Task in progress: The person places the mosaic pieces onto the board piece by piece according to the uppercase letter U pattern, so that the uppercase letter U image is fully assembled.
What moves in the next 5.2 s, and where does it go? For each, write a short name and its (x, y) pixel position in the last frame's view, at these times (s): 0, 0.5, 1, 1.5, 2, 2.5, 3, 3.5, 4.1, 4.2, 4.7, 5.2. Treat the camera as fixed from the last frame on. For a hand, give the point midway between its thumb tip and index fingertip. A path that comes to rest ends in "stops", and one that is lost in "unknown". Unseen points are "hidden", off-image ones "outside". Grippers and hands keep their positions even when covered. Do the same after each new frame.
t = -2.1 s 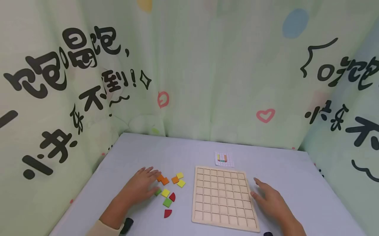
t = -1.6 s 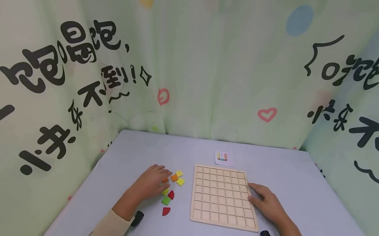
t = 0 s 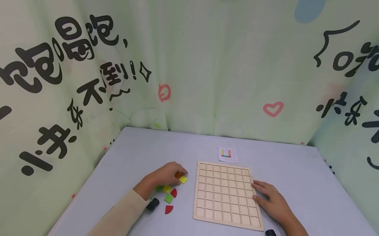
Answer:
yellow square tile: (183, 179) (185, 177) (186, 174) (193, 173) (201, 173) (207, 174) (210, 173) stops
left hand: (190, 178) (191, 177) (192, 174) (199, 172) (207, 173) (213, 173) (216, 171) (216, 171) (216, 172) (216, 172) (212, 171) (200, 171)

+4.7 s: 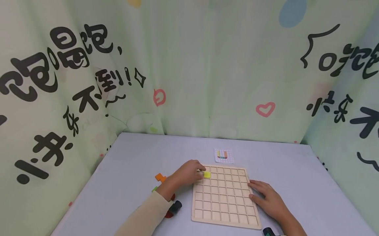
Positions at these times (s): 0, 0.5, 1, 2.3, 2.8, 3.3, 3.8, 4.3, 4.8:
yellow square tile: (165, 192) (165, 192) (165, 192) (165, 191) (166, 187) (172, 183) (184, 180) (196, 180) (203, 181)
left hand: (209, 172) (197, 173) (184, 181) (172, 192) (173, 187) (179, 183) (191, 181) (202, 180) (209, 180)

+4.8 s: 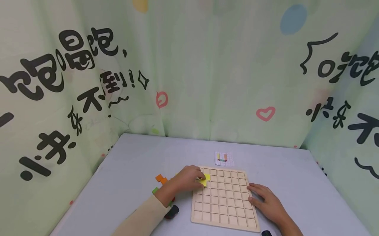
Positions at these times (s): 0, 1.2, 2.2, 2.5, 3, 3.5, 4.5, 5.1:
left hand: (209, 182) (213, 183) (213, 183) (210, 180) (196, 174) (185, 171) (186, 174) (188, 174)

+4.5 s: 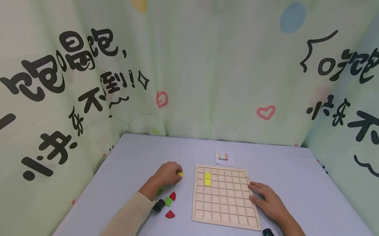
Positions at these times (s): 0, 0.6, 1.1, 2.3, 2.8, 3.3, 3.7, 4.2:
yellow square tile: (181, 174) (182, 174) (185, 172) (202, 185) (206, 187) stops
left hand: (187, 174) (189, 173) (191, 172) (210, 186) (213, 187) stops

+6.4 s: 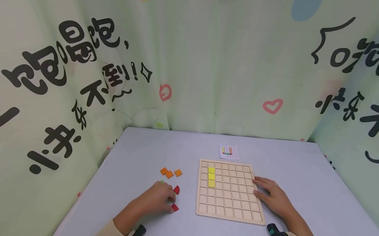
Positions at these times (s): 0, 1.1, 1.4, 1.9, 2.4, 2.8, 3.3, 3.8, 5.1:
red quarter-circle tile: (175, 207) (179, 203) (180, 204) (180, 203) (180, 202) (183, 200) (181, 200) (184, 200) (204, 189)
left hand: (180, 206) (187, 196) (186, 199) (187, 203) (187, 204) (189, 201) (189, 200) (190, 201) (211, 190)

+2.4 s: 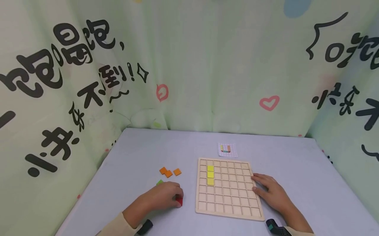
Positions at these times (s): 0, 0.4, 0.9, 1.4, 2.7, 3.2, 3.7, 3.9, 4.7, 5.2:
red quarter-circle tile: (179, 201) (182, 199) (181, 199) (183, 199) (203, 187) (210, 190) stops
left hand: (187, 203) (189, 200) (188, 199) (190, 199) (210, 188) (216, 190) (217, 190) (217, 190) (217, 187) (216, 186)

